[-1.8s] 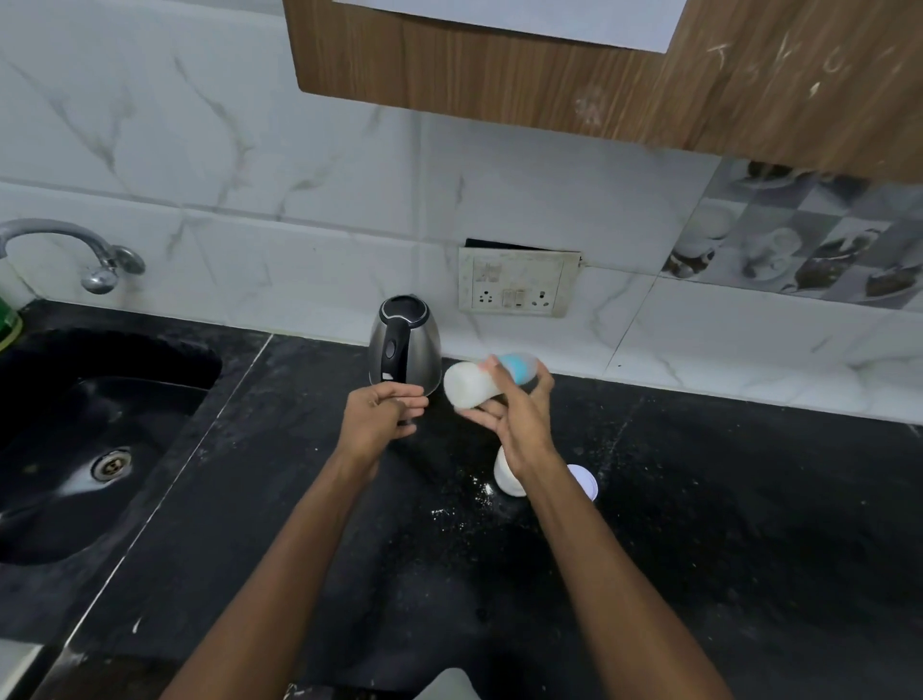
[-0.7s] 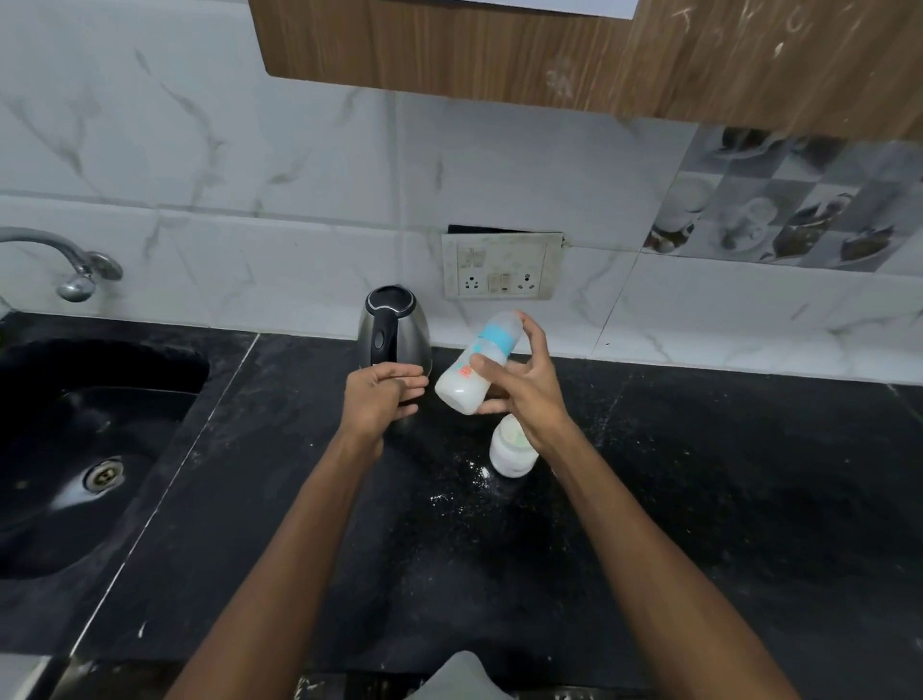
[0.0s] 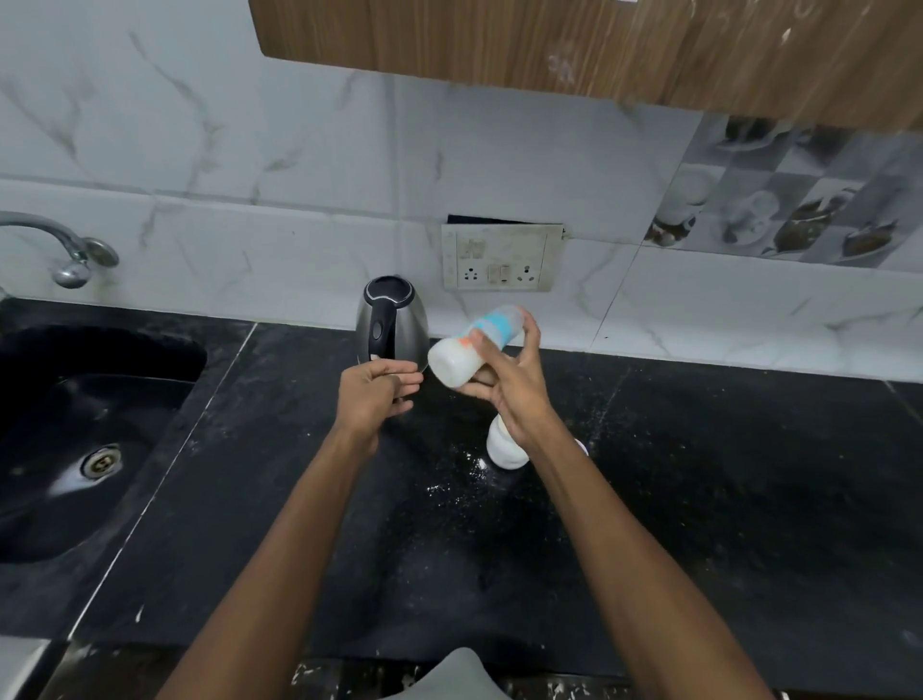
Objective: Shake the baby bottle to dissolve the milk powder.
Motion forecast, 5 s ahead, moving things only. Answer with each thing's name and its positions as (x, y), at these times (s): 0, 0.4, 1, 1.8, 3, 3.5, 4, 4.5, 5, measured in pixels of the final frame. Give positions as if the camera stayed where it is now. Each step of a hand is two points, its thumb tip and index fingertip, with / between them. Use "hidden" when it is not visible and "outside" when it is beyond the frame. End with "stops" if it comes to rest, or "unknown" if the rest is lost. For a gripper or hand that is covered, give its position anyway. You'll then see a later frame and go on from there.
baby bottle with blue collar: (475, 348) (464, 387) (452, 391) (430, 399) (448, 379) (452, 362) (456, 369) (459, 378) (450, 382)
left hand: (395, 388)/(416, 372) (394, 382)/(414, 369) (389, 390)/(412, 375) (369, 382)/(394, 369) (373, 378)/(397, 366) (372, 382)/(398, 371) (366, 395)/(392, 384) (362, 418)/(399, 399) (361, 421)/(397, 401)
right hand: (463, 352)/(501, 314) (444, 409)/(453, 335) (436, 395)/(459, 340) (429, 379)/(450, 358) (441, 355)/(465, 329) (444, 345)/(467, 314) (449, 351)/(468, 321) (454, 348)/(472, 335) (446, 360)/(475, 338)

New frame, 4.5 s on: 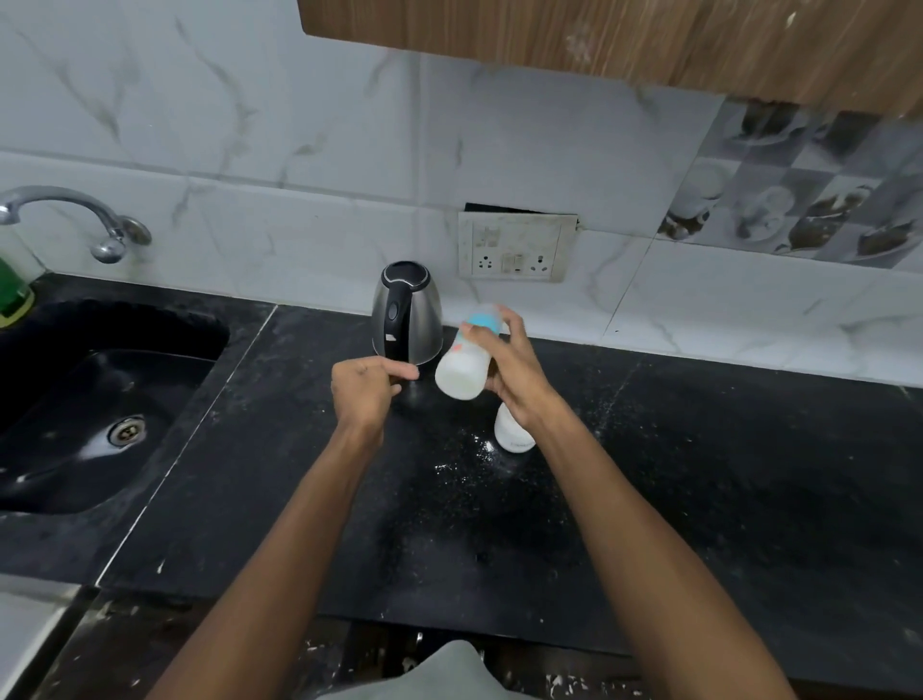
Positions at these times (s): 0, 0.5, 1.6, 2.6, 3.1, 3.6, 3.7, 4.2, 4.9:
left hand: (376, 388)/(412, 371) (376, 391)/(410, 373) (388, 403)/(411, 393) (409, 389)/(423, 381) (402, 388)/(420, 375) (401, 383)/(421, 369) (403, 382)/(425, 367) (401, 382)/(422, 369) (410, 373)/(430, 361)
right hand: (466, 324)/(484, 315) (458, 335)/(487, 318) (471, 343)/(487, 326) (460, 339)/(485, 316) (469, 348)/(489, 325) (465, 358)/(483, 323) (470, 348)/(489, 315) (471, 330)/(493, 312) (485, 340)/(454, 363)

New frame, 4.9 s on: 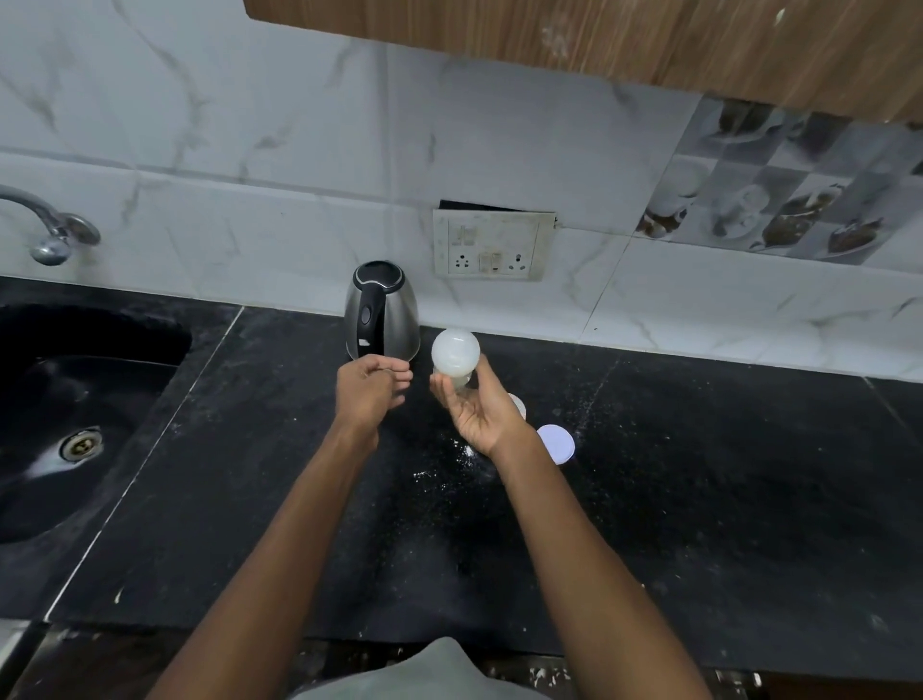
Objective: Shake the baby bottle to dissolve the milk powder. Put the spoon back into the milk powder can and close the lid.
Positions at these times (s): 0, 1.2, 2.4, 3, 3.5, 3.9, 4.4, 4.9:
baby bottle with blue collar: (456, 357) (439, 382) (428, 398) stops
left hand: (384, 382)/(405, 370) (367, 386)/(383, 374) (412, 391)/(424, 386) (506, 426)/(489, 390) (522, 437)/(506, 396) (520, 436)/(501, 397) stops
right hand: (462, 347)/(430, 370) (423, 394)/(451, 344) (453, 398)/(444, 347) (560, 395)/(551, 384) (513, 413)/(512, 410) (507, 414)/(512, 424) (538, 385)/(542, 380) (536, 461)/(558, 418)

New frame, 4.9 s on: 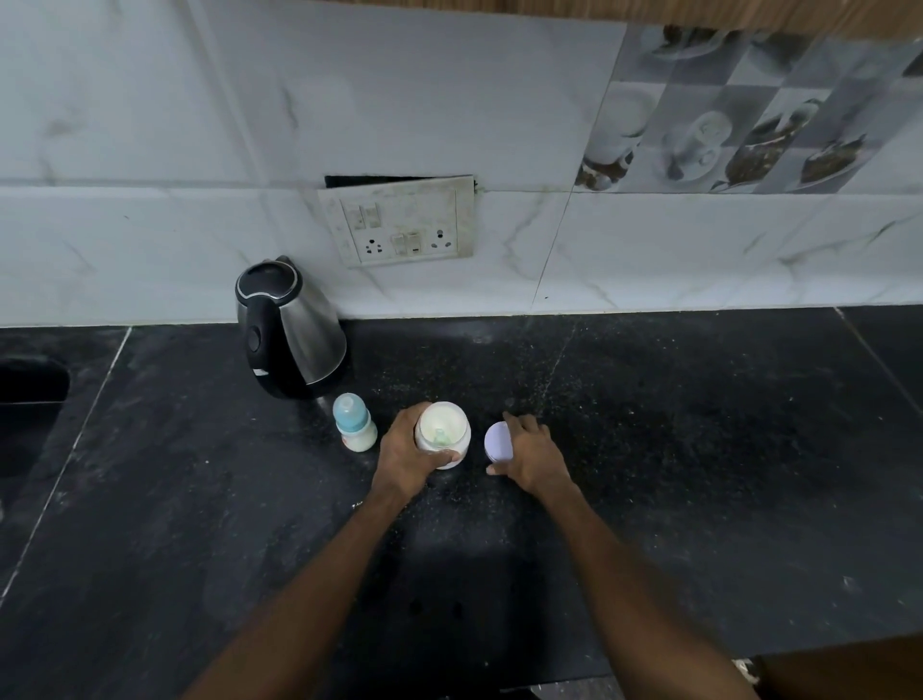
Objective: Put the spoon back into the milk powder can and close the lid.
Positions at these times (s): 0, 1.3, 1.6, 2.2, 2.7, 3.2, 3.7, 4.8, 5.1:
round lavender lid: (502, 442) (439, 421) stops
right hand: (488, 470)/(510, 414) (436, 452)/(429, 405) (434, 451)/(424, 401) (419, 435)/(447, 401) (431, 428)/(428, 398) (439, 412)/(461, 391) (419, 421)/(461, 399) (420, 438)/(449, 391) (437, 455)/(434, 392)

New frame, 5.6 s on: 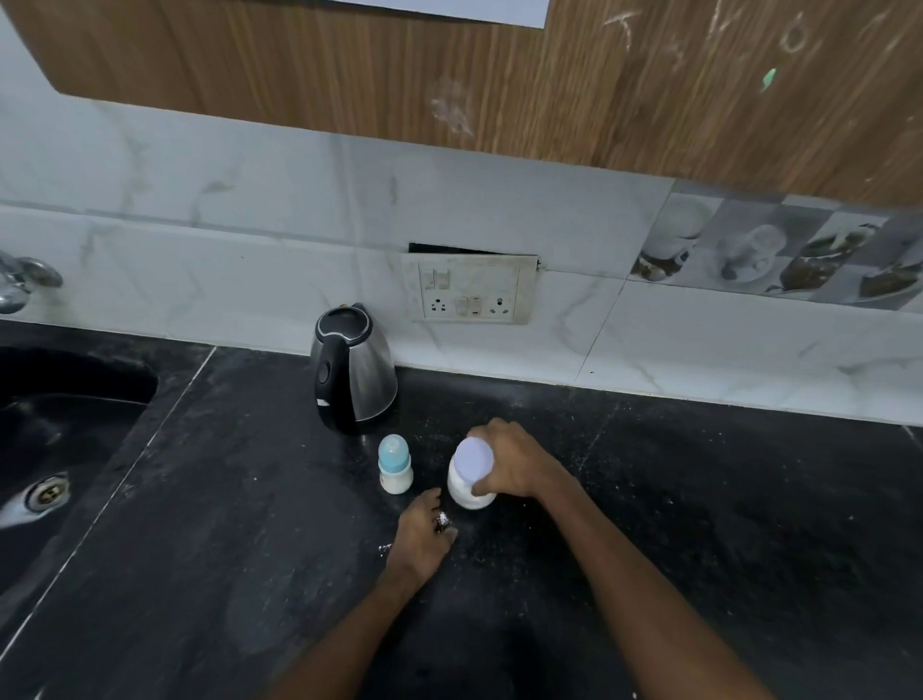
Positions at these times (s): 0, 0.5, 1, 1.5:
white milk powder can: (470, 479) (455, 397) stops
round lavender lid: (475, 459) (456, 376) (446, 379) (447, 381)
left hand: (451, 535)/(436, 492) (443, 524)/(448, 507) (434, 530)/(446, 522) (428, 520)/(436, 507)
right hand: (475, 492)/(471, 440) (446, 400)/(459, 357) (450, 405)/(445, 360) (452, 405)/(449, 359)

